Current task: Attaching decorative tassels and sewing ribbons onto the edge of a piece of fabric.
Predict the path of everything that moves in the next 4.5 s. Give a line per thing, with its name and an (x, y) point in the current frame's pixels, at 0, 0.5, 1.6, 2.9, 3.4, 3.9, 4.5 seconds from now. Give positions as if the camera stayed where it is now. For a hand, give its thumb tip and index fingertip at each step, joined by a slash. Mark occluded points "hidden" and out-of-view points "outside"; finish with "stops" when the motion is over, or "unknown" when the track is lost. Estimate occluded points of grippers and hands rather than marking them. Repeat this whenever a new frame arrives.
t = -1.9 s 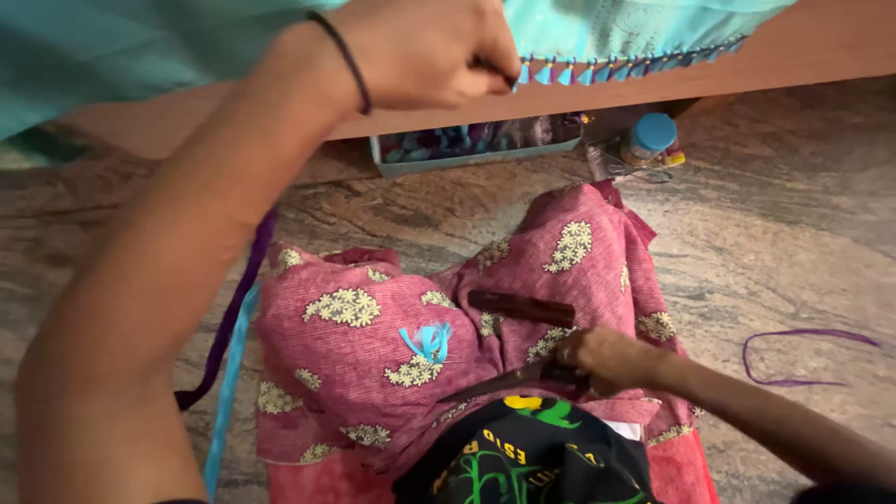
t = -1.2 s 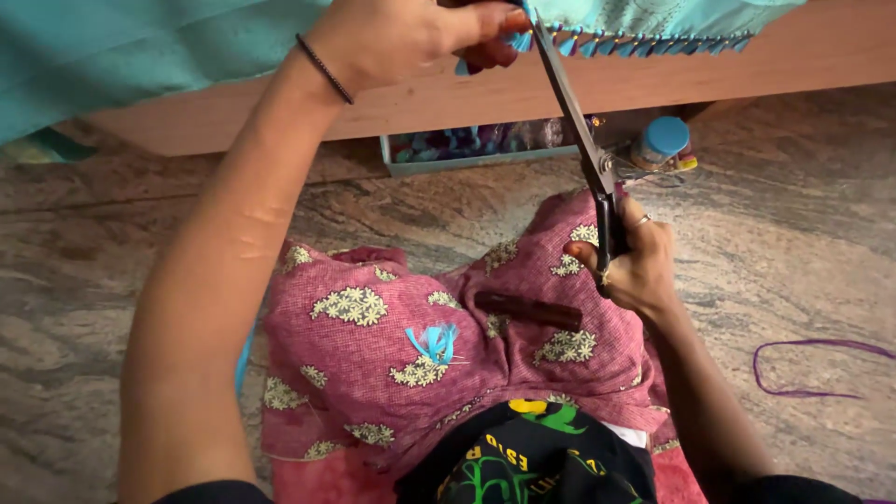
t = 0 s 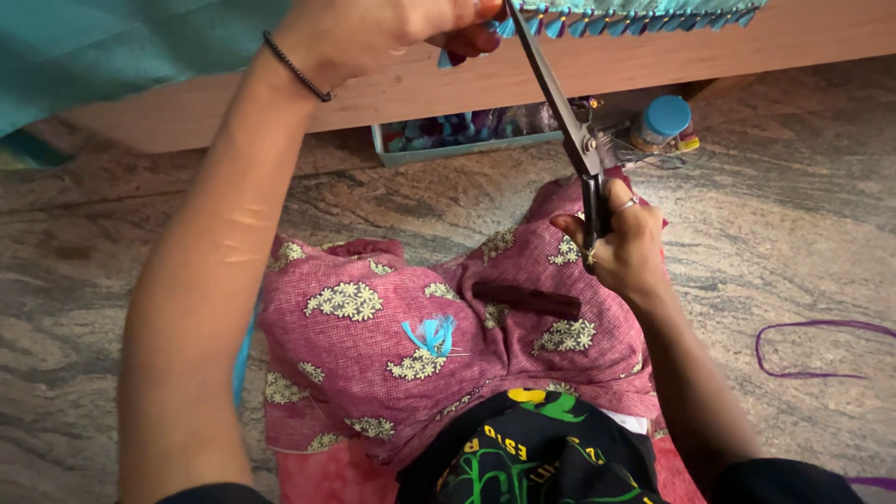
black-handled scissors: (577, 140) (585, 145) (584, 144) (590, 138) (585, 127) (597, 131) (536, 339)
turquoise fabric with tassels: (560, 8) (553, 14) (556, 13) (545, 16) (532, 20) (520, 23) (456, 28)
left hand: (474, 3)/(493, 7) (474, 17)/(502, 20) (465, 29)/(487, 29) (468, 23)/(484, 38) unknown
right hand: (553, 221)/(601, 218) (553, 231)/(612, 223) (553, 231)/(609, 224) (562, 221)/(623, 207) (563, 204)/(623, 196) (569, 220)/(623, 203) (543, 365)/(551, 341)

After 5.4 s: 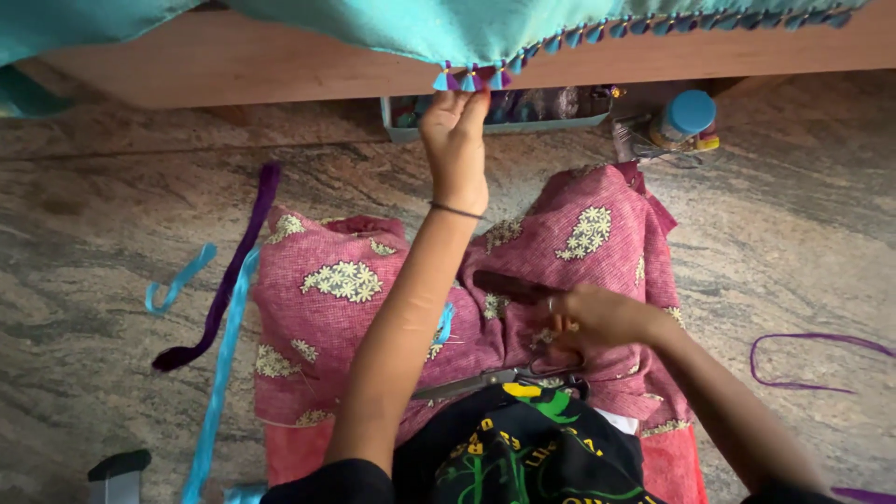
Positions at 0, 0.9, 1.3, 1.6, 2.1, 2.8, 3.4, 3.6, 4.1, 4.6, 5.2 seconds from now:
turquoise fabric with tassels: (511, 22) (528, 16) (547, 22) (546, 31) (536, 32) (544, 32) (548, 30) (537, 31) (533, 34) (538, 33) (549, 17)
left hand: (490, 88)/(487, 77) (484, 77)/(485, 105) (428, 77)/(486, 70) (501, 91)/(506, 119) (503, 81)/(508, 87) (531, 86)/(535, 82) (553, 77)/(555, 100) (539, 73)/(533, 120) (499, 97)/(520, 99) (461, 81)/(525, 87) (436, 55)/(448, 45)
right hand: (548, 351)/(536, 328) (768, 57)/(740, 62) (796, 53)/(762, 62) (819, 49)/(788, 55) (812, 47)/(777, 66) (803, 54)/(769, 64) (781, 50)/(739, 48) (666, 67)/(637, 58) (604, 88)/(623, 58) (790, 38)/(752, 58) (852, 51)/(832, 60)

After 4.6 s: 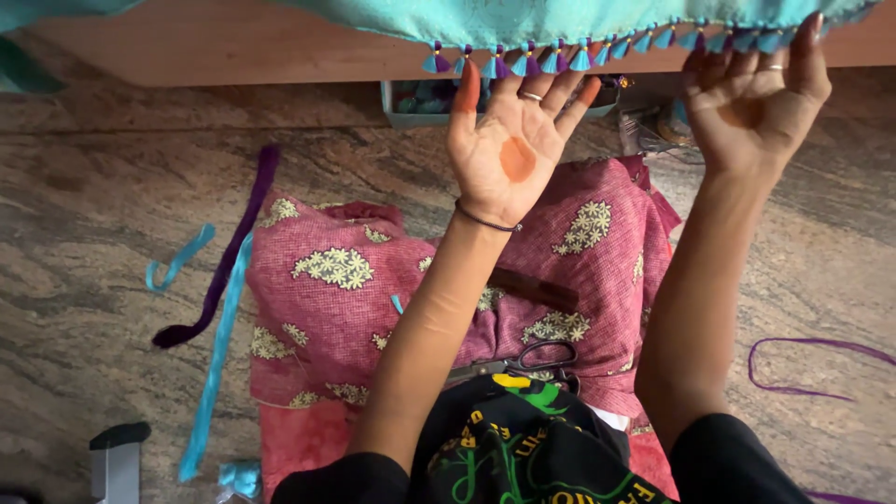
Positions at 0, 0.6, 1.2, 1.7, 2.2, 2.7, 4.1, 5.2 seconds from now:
turquoise fabric with tassels: (543, 18) (556, 1) outside outside (512, 7) (515, 14) (526, 2) outside
left hand: (460, 68)/(525, 77) (435, 41)/(447, 30) (523, 47)/(536, 45) (510, 35)/(520, 47) (501, 50)/(513, 58) (497, 50)/(507, 44) (546, 48)/(547, 86) (498, 38)/(504, 39)
right hand: (816, 28)/(773, 48) (883, 42)/(860, 52) outside outside (633, 67)/(625, 53) (537, 58)/(536, 64) (809, 25)/(786, 14) (894, 30)/(878, 18)

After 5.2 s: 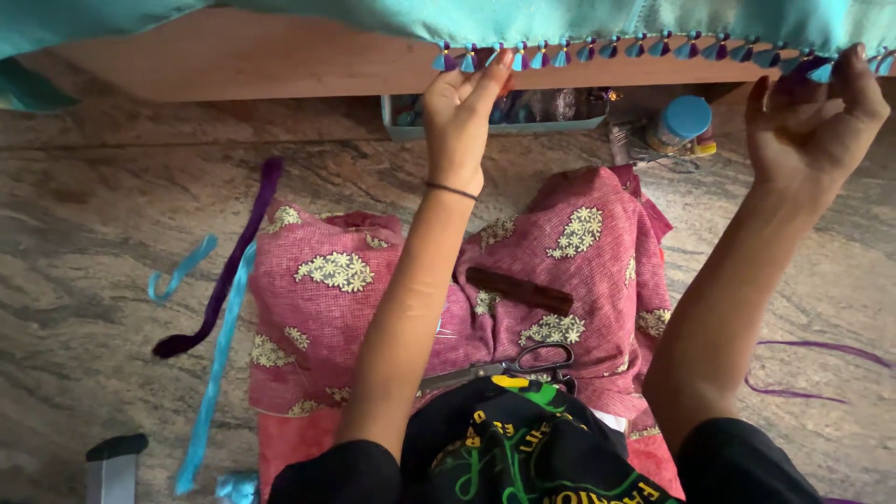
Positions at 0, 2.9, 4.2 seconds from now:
left hand: (503, 62)/(507, 64) (455, 62)/(467, 57) (508, 65)/(507, 105)
right hand: (860, 62)/(845, 51) (880, 57)/(857, 38) outside

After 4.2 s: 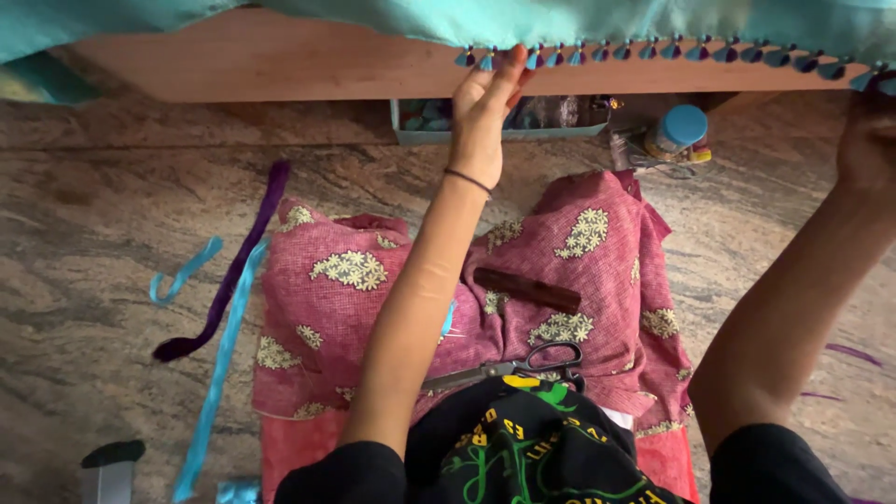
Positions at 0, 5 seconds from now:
left hand: (517, 64)/(515, 104) (429, 83)/(413, 98)

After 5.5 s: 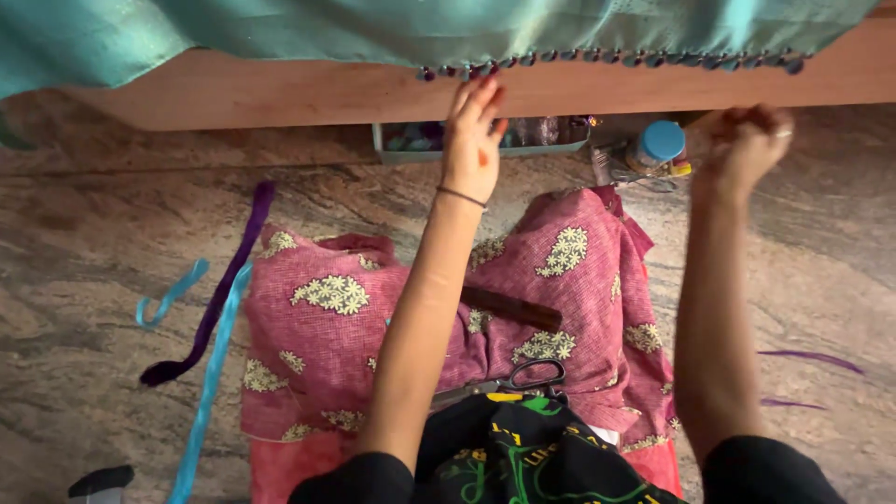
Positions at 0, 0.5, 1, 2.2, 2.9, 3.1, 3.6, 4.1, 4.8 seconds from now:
turquoise fabric with tassels: (525, 25) (510, 42) hidden hidden hidden hidden hidden hidden hidden
needle with light blue thread: (402, 331) (402, 331) (402, 331) (402, 331) (413, 323) (415, 322) (407, 322) (365, 330) (378, 334)
left hand: (483, 91)/(474, 74) (520, 106)/(524, 107) (400, 211)/(399, 207) (244, 374)/(243, 373) (274, 405)/(264, 404) (279, 397)/(271, 395) (260, 383)/(258, 380) (258, 387)/(253, 386) (255, 393)/(241, 393)
right hand: (734, 125)/(756, 107) (561, 224)/(554, 211) (547, 229)/(541, 217) (415, 353)/(415, 349) (433, 357)/(432, 355) (433, 354)/(431, 352) (428, 347)/(426, 344) (359, 368)/(360, 361) (709, 371)/(708, 371)

